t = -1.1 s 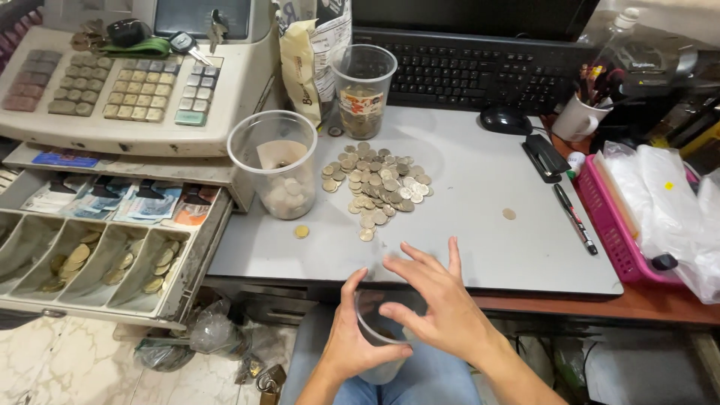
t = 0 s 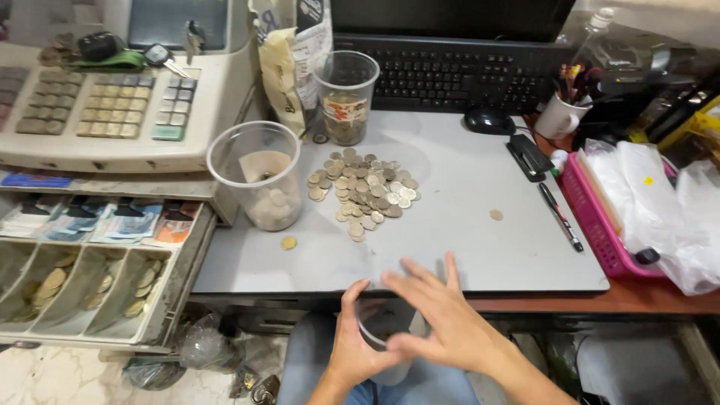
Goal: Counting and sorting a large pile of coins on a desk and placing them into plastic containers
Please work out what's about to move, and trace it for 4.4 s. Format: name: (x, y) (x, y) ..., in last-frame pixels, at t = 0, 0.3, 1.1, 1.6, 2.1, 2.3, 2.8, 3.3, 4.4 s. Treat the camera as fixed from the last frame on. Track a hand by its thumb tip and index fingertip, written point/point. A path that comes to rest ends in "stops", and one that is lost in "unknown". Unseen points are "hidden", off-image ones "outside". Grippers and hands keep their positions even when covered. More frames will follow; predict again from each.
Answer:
small bunch of silver coins: hidden (399, 191) (416, 237) (413, 238) (408, 235) (405, 231) (403, 226) (414, 239) hidden
left hand: (413, 355)/(370, 282) (419, 356)/(372, 283) (412, 361)/(370, 286) (408, 362)/(371, 287) (410, 362)/(371, 286) (409, 364)/(373, 287) (374, 307)/(367, 279) (406, 359)/(371, 282) (410, 362)/(372, 286)
right hand: (387, 345)/(383, 276) (382, 259)/(381, 201) (419, 296)/(432, 243) (403, 317)/(411, 253) (401, 323)/(403, 259) (392, 299)/(400, 241) (383, 286)/(395, 230) (399, 295)/(399, 250) (403, 317)/(408, 253)

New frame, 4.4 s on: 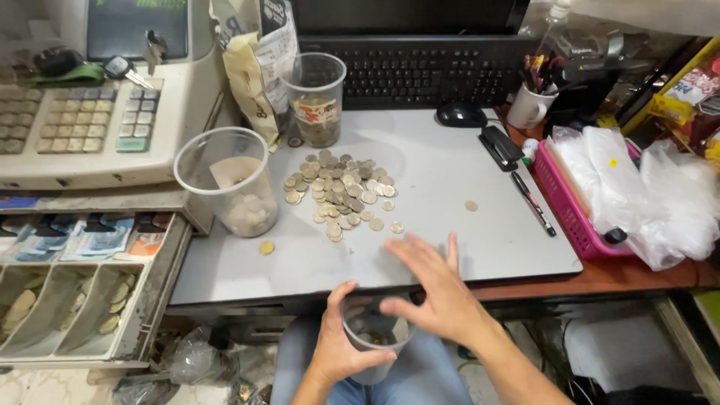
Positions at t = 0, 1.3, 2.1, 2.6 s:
small bunch of silver coins: hidden (368, 176) (400, 228) (412, 228)
right hand: (381, 311)/(384, 248) (351, 226)/(354, 174) (375, 296)/(377, 237) (397, 305)/(399, 240)

